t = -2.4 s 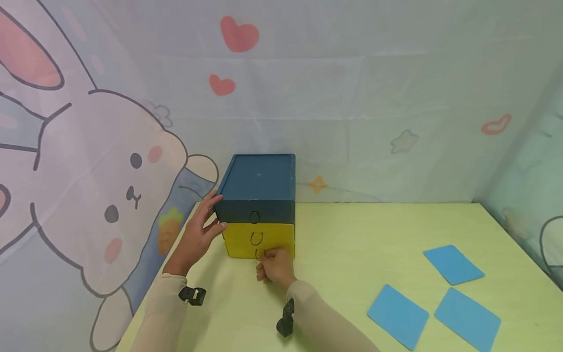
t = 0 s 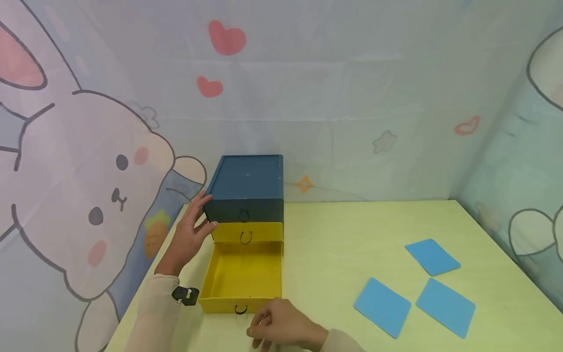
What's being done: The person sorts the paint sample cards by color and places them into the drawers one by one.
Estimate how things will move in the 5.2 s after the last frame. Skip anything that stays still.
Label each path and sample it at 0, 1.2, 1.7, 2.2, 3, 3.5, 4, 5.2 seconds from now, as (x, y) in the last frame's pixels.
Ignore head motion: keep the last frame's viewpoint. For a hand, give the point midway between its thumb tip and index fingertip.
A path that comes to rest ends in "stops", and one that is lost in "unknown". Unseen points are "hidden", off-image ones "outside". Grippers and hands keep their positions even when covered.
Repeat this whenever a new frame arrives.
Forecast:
blue paint sample card: (383, 307) (381, 308) (382, 312) (364, 295) (268, 270) (255, 279) (253, 283) (257, 281)
right hand: (250, 323) (360, 301) (360, 302) (342, 286) (257, 266) (244, 273) (243, 278) (249, 279)

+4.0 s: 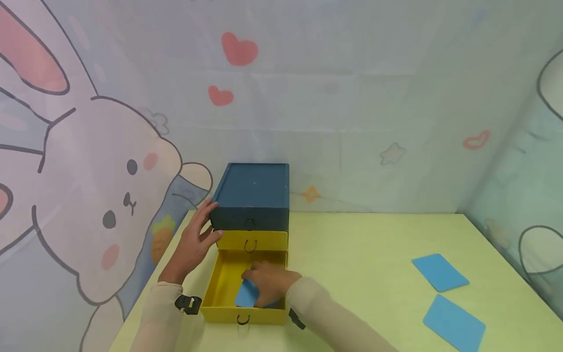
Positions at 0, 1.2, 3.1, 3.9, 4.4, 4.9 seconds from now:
blue paint sample card: (455, 324) (455, 324) hidden (436, 321) (402, 313) (357, 290)

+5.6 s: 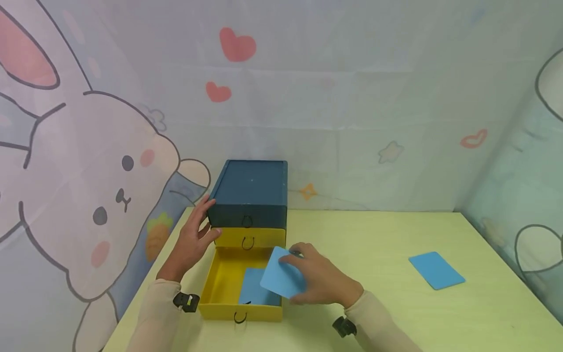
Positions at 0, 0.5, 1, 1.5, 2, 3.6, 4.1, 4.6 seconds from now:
blue paint sample card: (284, 274) (259, 276) (257, 280) (259, 286) stops
right hand: (283, 274) (260, 277) (253, 276) (255, 280) (257, 280) (407, 259) (418, 263) unknown

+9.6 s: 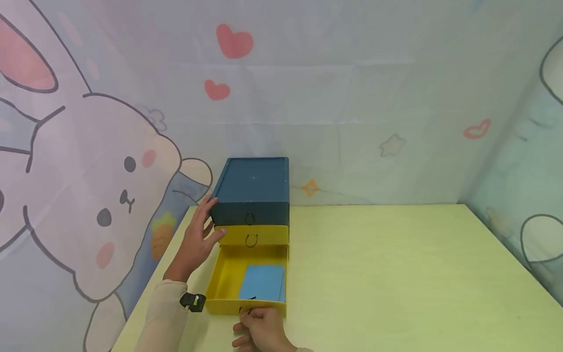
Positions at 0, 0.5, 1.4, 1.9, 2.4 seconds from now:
yellow plastic drawer: (249, 281) (250, 279) (253, 264) (254, 259) (254, 253)
right hand: (240, 312) (244, 303) (250, 274) (251, 266) (252, 258)

